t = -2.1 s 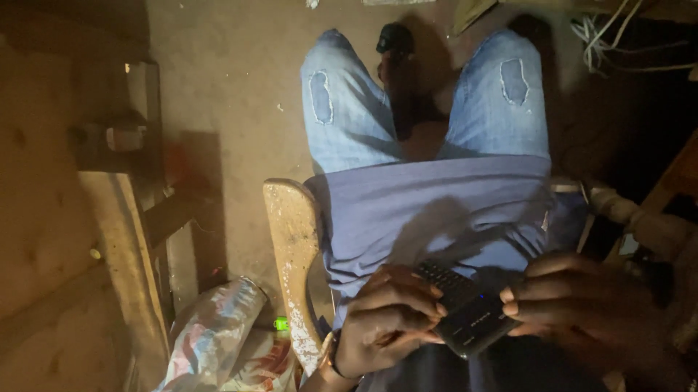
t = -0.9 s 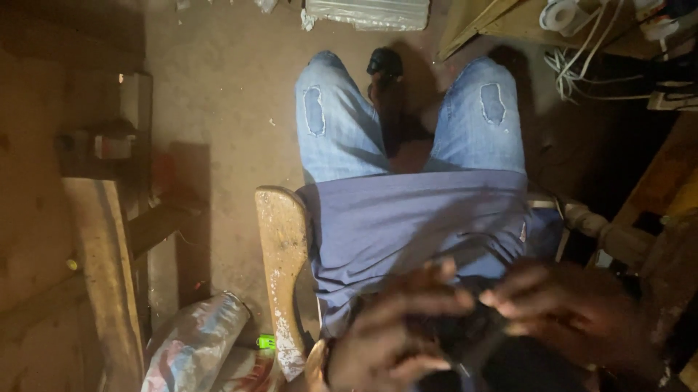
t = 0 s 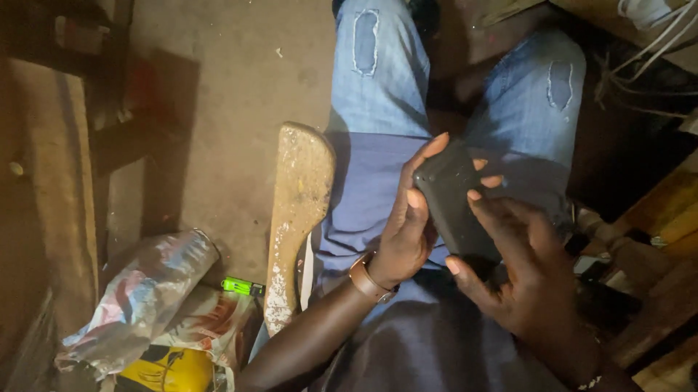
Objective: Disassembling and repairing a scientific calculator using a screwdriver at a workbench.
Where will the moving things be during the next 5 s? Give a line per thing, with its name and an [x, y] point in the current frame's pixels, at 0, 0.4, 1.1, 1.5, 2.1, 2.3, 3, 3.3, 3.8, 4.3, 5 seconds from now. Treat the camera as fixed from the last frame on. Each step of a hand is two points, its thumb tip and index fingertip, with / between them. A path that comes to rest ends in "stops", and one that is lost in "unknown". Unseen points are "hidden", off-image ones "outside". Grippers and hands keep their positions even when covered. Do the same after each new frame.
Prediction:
black scientific calculator: [456, 209] [452, 220] [462, 218] [453, 225] [456, 229] [458, 229] [447, 206] [442, 204] [440, 220] [439, 210] [446, 208]
dark grey calculator back cover: [459, 209] [458, 220] [467, 218] [463, 225] [497, 236] [496, 239] [468, 225] [466, 216] [536, 220] [459, 211] [448, 208]
left hand: [409, 198]/[445, 141] [443, 196]/[456, 159] [460, 217]/[460, 164] [454, 221]/[459, 157] [446, 211]/[464, 173] [444, 211]/[461, 177] [401, 180]/[447, 148] [398, 182]/[445, 150] [438, 189]/[437, 163] [399, 186]/[430, 153] [428, 194]/[438, 146]
right hand: [449, 262]/[475, 199] [471, 255]/[470, 204] [472, 266]/[466, 220] [455, 263]/[468, 204] [497, 279]/[521, 206] [494, 286]/[517, 206] [451, 254]/[488, 198] [455, 249]/[486, 190] [583, 236]/[519, 194] [445, 246]/[473, 192] [448, 249]/[465, 193]

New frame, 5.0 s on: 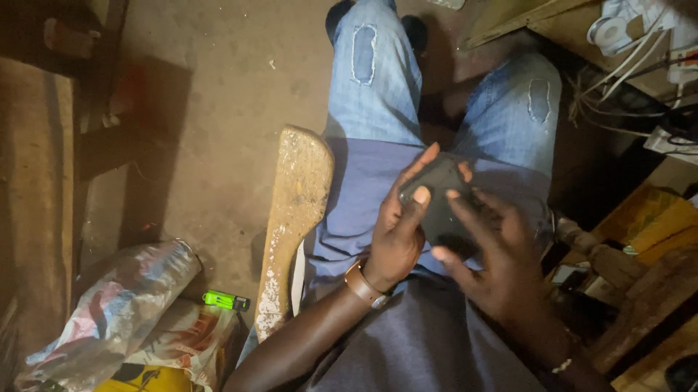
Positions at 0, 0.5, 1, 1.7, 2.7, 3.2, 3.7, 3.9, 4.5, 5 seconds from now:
black scientific calculator: [442, 209] [489, 249] [504, 265] [460, 231] [479, 251] [479, 254] [459, 258] [467, 264] [485, 273] [496, 260]
dark grey calculator back cover: [443, 209] [488, 252] [504, 269] [462, 233] [480, 255] [479, 257] [458, 262] [466, 270] [484, 277] [495, 263]
left hand: [426, 193]/[433, 150] [467, 263]/[475, 234] [486, 279]/[491, 247] [459, 236]/[454, 196] [464, 270]/[469, 243] [450, 266]/[452, 251] [443, 263]/[444, 223] [462, 272]/[455, 263] [457, 276]/[450, 270] [462, 270]/[466, 246]
right hand: [442, 249]/[459, 194] [495, 263]/[495, 229] [512, 280]/[512, 251] [437, 264]/[488, 201] [507, 251]/[495, 228] [500, 259]/[491, 234] [478, 276]/[474, 257] [476, 281]/[475, 264] [510, 301]/[523, 286] [526, 262]/[536, 235]

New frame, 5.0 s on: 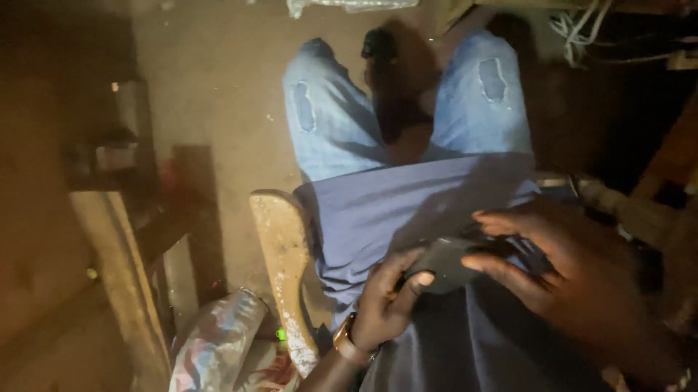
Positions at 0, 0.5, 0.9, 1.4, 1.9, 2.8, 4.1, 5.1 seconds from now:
black scientific calculator: [453, 261] [442, 270] [418, 252] [423, 277] [437, 284] [451, 290] [399, 299] [376, 279]
dark grey calculator back cover: [453, 265] [442, 274] [418, 255] [423, 281] [437, 287] hidden hidden hidden
left hand: [426, 278]/[433, 251] [419, 283]/[419, 253] [385, 258]/[363, 241] [399, 283]/[412, 272] [392, 282]/[406, 278] [447, 338]/[437, 239] [373, 367]/[336, 284] [339, 338]/[311, 251]
right hand: [474, 259]/[478, 230] [462, 286]/[468, 272] [439, 275]/[438, 239] [435, 292]/[434, 280] [470, 309]/[470, 286] [545, 347]/[505, 318] [436, 284]/[432, 238] [414, 251]/[400, 217]

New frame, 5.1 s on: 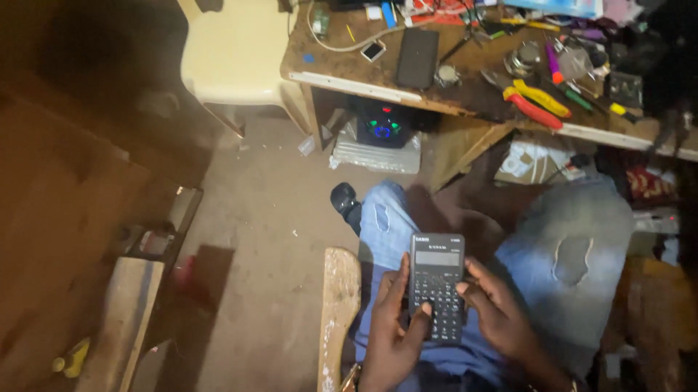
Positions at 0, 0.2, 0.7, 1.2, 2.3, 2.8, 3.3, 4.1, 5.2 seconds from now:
black scientific calculator: [437, 287] [448, 266] [469, 250] [465, 253] [451, 235] [433, 203] [362, 78] [368, 81] [374, 91]
dark grey calculator back cover: hidden hidden hidden hidden hidden [433, 203] [362, 78] [368, 81] [374, 91]
left hand: [428, 301]/[404, 249] [444, 278]/[418, 233] [460, 235]/[452, 226] [457, 236]/[450, 231] [482, 238]/[429, 202] [410, 188]/[455, 185] [333, 60]/[344, 35] [344, 59]/[358, 42] [348, 74]/[368, 57]
right hand: [458, 280]/[444, 261] [464, 259]/[445, 246] [486, 261]/[477, 240] [485, 272]/[470, 240] [454, 283]/[455, 229] [545, 153]/[539, 123] [530, 87]/[540, 55] [528, 51]/[530, 41] [415, 74]/[415, 73]

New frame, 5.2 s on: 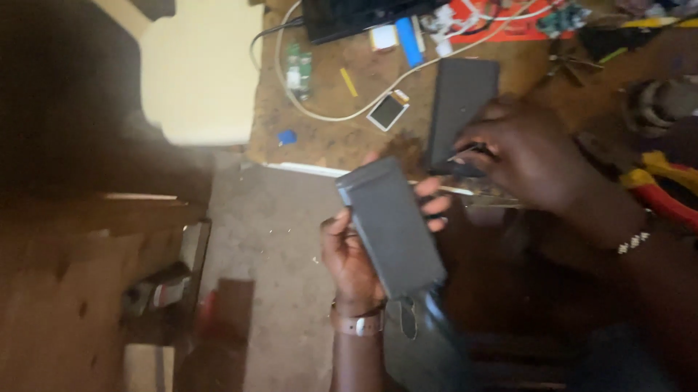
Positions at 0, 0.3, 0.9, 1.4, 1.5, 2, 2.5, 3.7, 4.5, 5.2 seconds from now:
black scientific calculator: [390, 229] [398, 233] [399, 232] [388, 236] [385, 235] [389, 229] [392, 230] [424, 241] stops
dark grey calculator back cover: [390, 229] [398, 233] [399, 232] [388, 236] [385, 235] [389, 229] [392, 230] [425, 241] stops
green-handled screwdriver: outside outside outside [680, 154] [660, 149] [535, 120] [507, 130] [471, 186] [464, 189] [464, 188]
left hand: [345, 211]/[377, 154] [355, 209]/[376, 175] [358, 208]/[374, 163] [349, 206]/[363, 168] [351, 203]/[366, 167] [353, 197]/[366, 163] [358, 197]/[372, 163] [395, 200]/[403, 154] [399, 200]/[411, 155] [399, 200]/[411, 155]
right hand: [456, 157]/[456, 152] [541, 104]/[522, 72] outside outside [670, 117]/[657, 128] [523, 115]/[520, 115] [503, 130]/[494, 127] [504, 189]/[484, 169] [487, 193]/[468, 174] [483, 193]/[466, 174]

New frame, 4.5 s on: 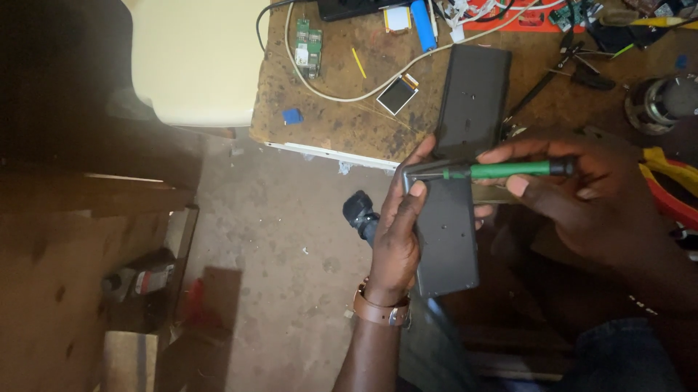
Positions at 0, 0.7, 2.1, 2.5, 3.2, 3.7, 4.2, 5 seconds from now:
green-handled screwdriver: [496, 171] [495, 171] [476, 195] [478, 196] [484, 188] [483, 192] [472, 196] [479, 191]
left hand: [421, 183]/[429, 139] [420, 183]/[429, 139] [417, 185]/[415, 145] [417, 186]/[414, 146] [418, 187]/[414, 148] stops
right hand: [508, 180]/[490, 161] [504, 180]/[486, 160] [470, 203]/[460, 160] [470, 208]/[465, 161] [474, 193]/[477, 161] [469, 202]/[463, 171] [464, 205]/[458, 172] [457, 204]/[455, 162]

